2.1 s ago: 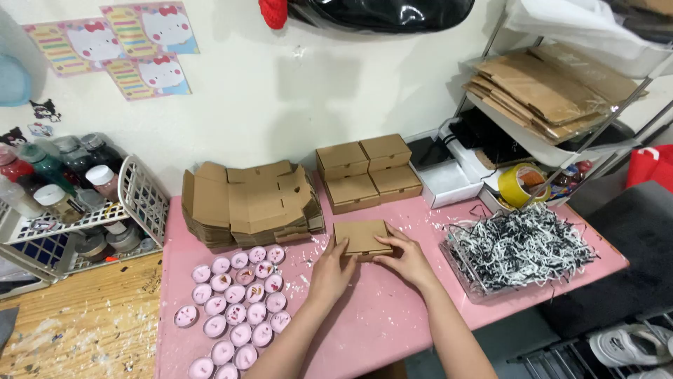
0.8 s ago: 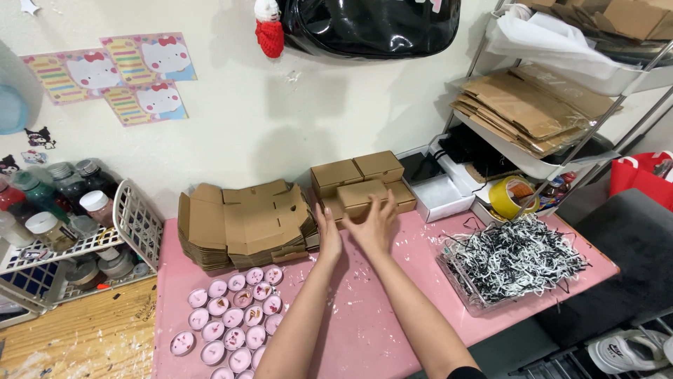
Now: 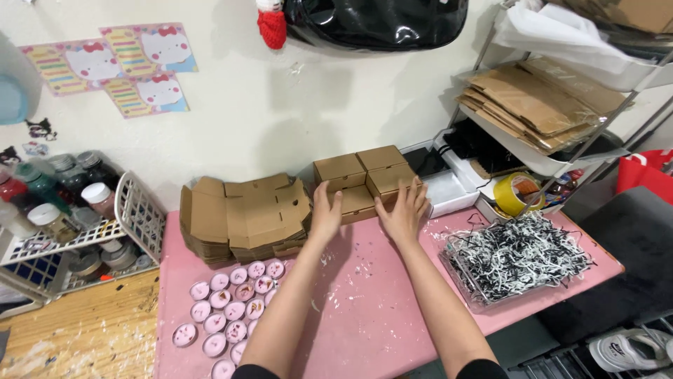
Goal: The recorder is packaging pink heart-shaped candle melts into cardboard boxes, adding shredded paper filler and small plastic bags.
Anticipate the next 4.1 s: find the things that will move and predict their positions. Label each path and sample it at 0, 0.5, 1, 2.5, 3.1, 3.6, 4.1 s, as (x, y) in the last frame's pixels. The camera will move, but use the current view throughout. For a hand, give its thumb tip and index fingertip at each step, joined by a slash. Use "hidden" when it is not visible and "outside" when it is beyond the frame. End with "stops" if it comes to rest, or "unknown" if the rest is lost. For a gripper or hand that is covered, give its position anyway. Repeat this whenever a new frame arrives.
foldable brown cardboard box: (248, 212) (246, 212) (248, 213) (377, 261) (381, 258) (379, 258) (363, 241)
left hand: (339, 191)/(326, 180) (279, 245)/(277, 232) (278, 235)/(278, 232) (376, 296)/(364, 284) (380, 289)/(351, 238) (389, 325)/(362, 246) (348, 265)/(328, 236)
right hand: (377, 199)/(402, 179) (307, 266)/(301, 237) (305, 276)/(301, 237) (456, 261)/(400, 221) (411, 270)/(413, 224) (408, 267)/(400, 230) (394, 259)/(394, 228)

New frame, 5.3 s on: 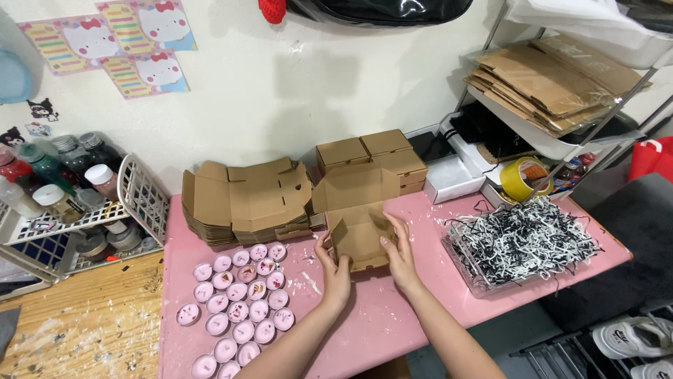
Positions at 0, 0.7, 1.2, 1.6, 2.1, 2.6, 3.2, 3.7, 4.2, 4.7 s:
foldable brown cardboard box: (360, 230) (376, 228) (373, 230) (381, 231) (391, 233) stops
tuft of black and white shredded paper: hidden hidden hidden hidden (506, 240) (494, 213) (481, 209) (439, 171) (401, 226) (399, 237)
left hand: (345, 256)/(326, 230) (376, 269)/(359, 237) (376, 265)/(353, 240) (403, 270)/(394, 241) (480, 235)/(487, 228) (470, 200)/(480, 194) (460, 205)/(470, 199) (414, 171)/(418, 155) (385, 221)/(393, 213) (386, 236)/(386, 229)
right hand: (382, 241)/(389, 213) (395, 222)/(401, 213) (397, 227)/(405, 212) (472, 224)/(479, 209) (494, 255)/(502, 224) (487, 252)/(493, 245) (454, 225)/(475, 181) (515, 238)/(508, 223) (503, 266)/(509, 231) (403, 242)/(396, 234)

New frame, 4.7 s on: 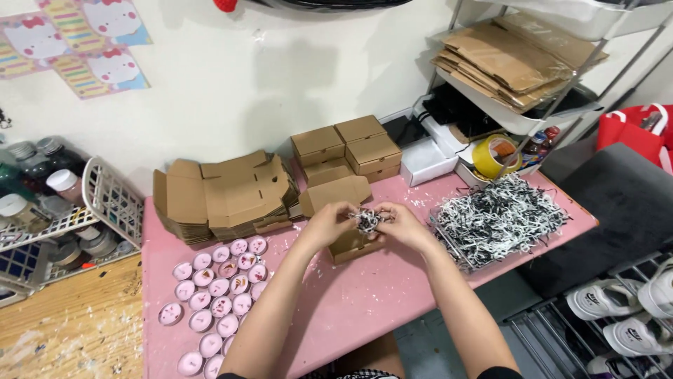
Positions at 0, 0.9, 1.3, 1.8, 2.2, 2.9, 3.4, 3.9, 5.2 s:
tuft of black and white shredded paper: (366, 221) (348, 231) (348, 231) (336, 237) stops
small clear plastic bag: hidden hidden hidden hidden (422, 156) (378, 147) (324, 203) (324, 234) (298, 254)
left hand: (357, 222)/(357, 215) (336, 233)/(338, 219) (334, 240)/(338, 235) (324, 239)/(314, 222) (327, 240)/(322, 226) (334, 220)/(314, 199) (309, 215)/(310, 214) (318, 218)/(310, 199) (291, 219)/(290, 224)
right hand: (375, 227)/(368, 220) (358, 224)/(358, 217) (363, 213)/(361, 207) (366, 220)/(370, 223) (407, 158)/(430, 138) (388, 156)/(389, 143) (338, 209)/(338, 193) (337, 216)/(332, 212) (311, 233)/(300, 228)

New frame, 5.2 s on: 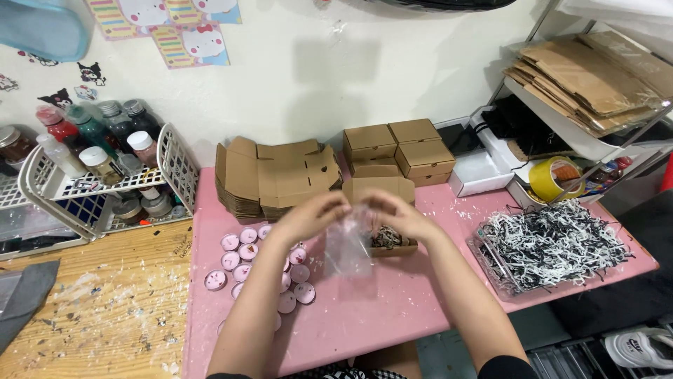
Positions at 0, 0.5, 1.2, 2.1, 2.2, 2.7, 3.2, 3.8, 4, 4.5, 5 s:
foldable brown cardboard box: (388, 224) (388, 224) (388, 224) (388, 224) (388, 224) (388, 224) (388, 224) (384, 219) (384, 218) (396, 208) (394, 223)
tuft of black and white shredded paper: (389, 238) (389, 238) (389, 238) (389, 238) (389, 238) (389, 238) (389, 238) (389, 238) (389, 238) (380, 224) hidden
small clear plastic bag: (348, 245) (322, 219) (342, 240) (371, 212) (372, 209) (379, 211) (384, 230) (384, 232) (384, 233) (388, 226) (365, 230)
pink tealight candle: (304, 293) (303, 290) (363, 197) (368, 215) (372, 217) (379, 216) (387, 232) (386, 235) (385, 235) (392, 228) hidden
left hand: (348, 211)/(345, 215) (323, 191)/(315, 186) (351, 226)/(343, 219) (364, 201)/(359, 198) (365, 205)/(352, 184) (363, 214)/(359, 206) (365, 235)/(359, 232) (372, 232)/(351, 215) (374, 237)/(354, 214) (389, 253)/(364, 191) (386, 250)/(350, 195)
right hand: (364, 227)/(354, 221) (306, 309)/(318, 282) (376, 207)/(370, 179) (385, 214)/(380, 209) (389, 211)/(384, 207) (406, 214)/(403, 208) (407, 221)/(409, 208) (395, 234)/(413, 207) (393, 236)/(405, 215) (419, 211)/(406, 211) (420, 214)/(419, 202)

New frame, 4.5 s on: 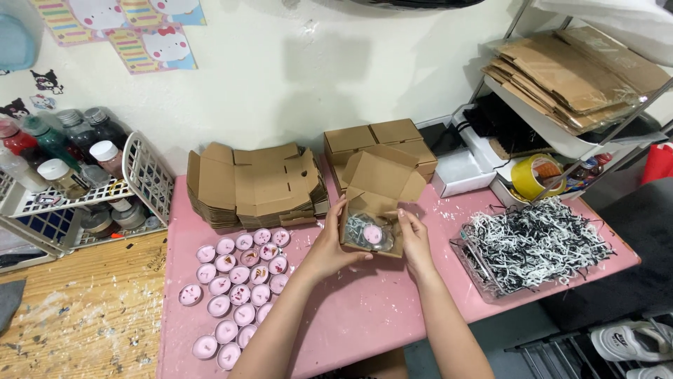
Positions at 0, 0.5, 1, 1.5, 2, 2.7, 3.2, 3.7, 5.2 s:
foldable brown cardboard box: (375, 214) (375, 229) (368, 222) (366, 225) (365, 225) (368, 226) (365, 229) (367, 216) (362, 169)
small clear plastic bag: (370, 232) (347, 236) (352, 235) (357, 233) (356, 234) hidden hidden hidden hidden
left hand: (372, 260)/(343, 197) (368, 257)/(330, 202) (360, 246)/(329, 201) (361, 248)/(333, 208) (363, 248)/(326, 208) (362, 235)/(338, 207) (350, 230)/(347, 228) (352, 237)/(347, 213) (305, 203)/(299, 187)
right hand: (401, 214)/(388, 214) (402, 217)/(401, 205) (376, 232)/(391, 202) (390, 221)/(386, 207) (392, 219)/(398, 197) (376, 230)/(378, 213) (377, 232)/(375, 223) (375, 237)/(376, 214) (352, 213)/(351, 181)

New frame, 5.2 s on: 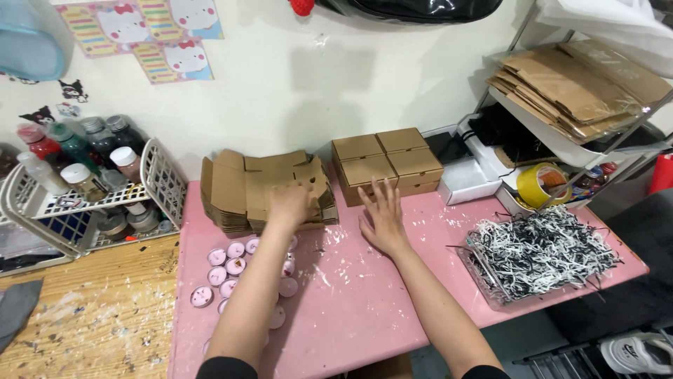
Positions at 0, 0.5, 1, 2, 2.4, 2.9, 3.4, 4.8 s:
foldable brown cardboard box: (265, 184) (271, 185) (302, 150) (399, 234) (398, 233) (390, 226) (386, 214) (386, 238)
left hand: (315, 206)/(310, 190) (304, 202)/(300, 202) (295, 163)/(294, 154) (395, 261)/(379, 212) (373, 248)/(356, 203) (369, 250)/(360, 205) (380, 254)/(373, 226) (357, 252)/(347, 231)
right hand: (360, 217)/(360, 185) (327, 253)/(321, 219) (325, 248)/(324, 214) (437, 261)/(425, 217) (431, 249)/(424, 216) (422, 249)/(415, 215) (418, 248)/(409, 216) (408, 231)/(417, 217)

